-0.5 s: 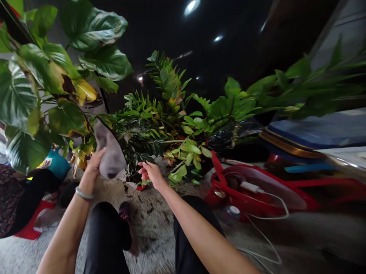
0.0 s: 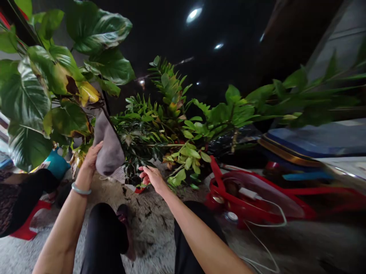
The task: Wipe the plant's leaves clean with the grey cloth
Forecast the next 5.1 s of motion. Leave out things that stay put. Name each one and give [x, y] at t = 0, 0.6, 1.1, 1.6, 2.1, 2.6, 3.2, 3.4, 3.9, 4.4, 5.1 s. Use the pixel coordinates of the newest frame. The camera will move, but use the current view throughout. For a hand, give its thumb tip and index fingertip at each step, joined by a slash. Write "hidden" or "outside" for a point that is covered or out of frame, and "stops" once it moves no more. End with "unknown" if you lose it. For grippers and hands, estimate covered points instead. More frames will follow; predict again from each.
grey cloth: [111, 153] [110, 152] [108, 148] [111, 165] [125, 173] [136, 188] [128, 170] [130, 135] [134, 139] [127, 146] [118, 146]
right hand: [141, 167]/[139, 170] [142, 168]/[139, 171] [143, 167]/[140, 170] [145, 168]/[142, 170] [146, 171]/[145, 175] [146, 172]/[146, 178] [146, 174]/[145, 177] [147, 170]/[144, 174] stops

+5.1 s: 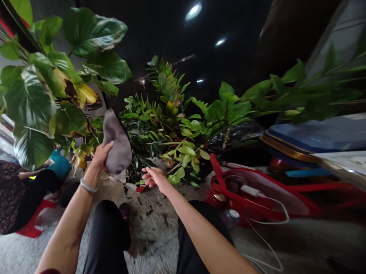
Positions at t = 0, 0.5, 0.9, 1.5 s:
grey cloth: [117, 145] [106, 163] [120, 199] [124, 204]
left hand: [115, 143]/[114, 145] [102, 153]/[104, 154] [116, 183]/[118, 185] [121, 185]/[124, 187]
right hand: [146, 168]/[142, 171] [148, 170]/[144, 174] [146, 172]/[144, 176] [149, 173]/[147, 178]

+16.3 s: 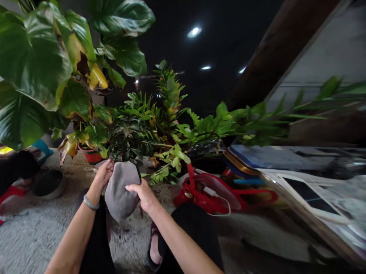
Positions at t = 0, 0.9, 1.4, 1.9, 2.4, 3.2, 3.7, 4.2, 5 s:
grey cloth: [122, 190] [122, 183] [110, 137] [109, 156] [118, 185] [133, 133] [131, 138] [129, 151] [115, 159]
left hand: [113, 160]/[114, 163] [126, 178]/[121, 172] [110, 135]/[105, 131] [109, 147]/[106, 142] [121, 172]/[119, 167] [134, 132]/[132, 129] [133, 136]/[131, 133] [130, 147]/[129, 143] [116, 157]/[113, 155]
right hand: [127, 187]/[128, 182] [121, 171]/[118, 168] [132, 152]/[132, 154] [135, 159]/[136, 160] [139, 161]/[139, 159] stops

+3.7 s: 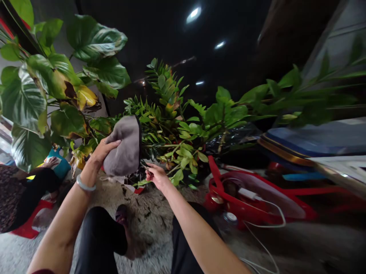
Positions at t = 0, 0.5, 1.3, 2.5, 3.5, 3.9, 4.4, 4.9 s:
grey cloth: [124, 148] [124, 161] [115, 170] [120, 188] [134, 141] [125, 164] [123, 182] [115, 199]
left hand: [124, 146]/[125, 142] [122, 157]/[124, 153] [114, 167]/[114, 166] [122, 180]/[121, 177] [131, 146]/[131, 143] [124, 159]/[125, 156] [120, 176]/[122, 172] [114, 185]/[114, 183]

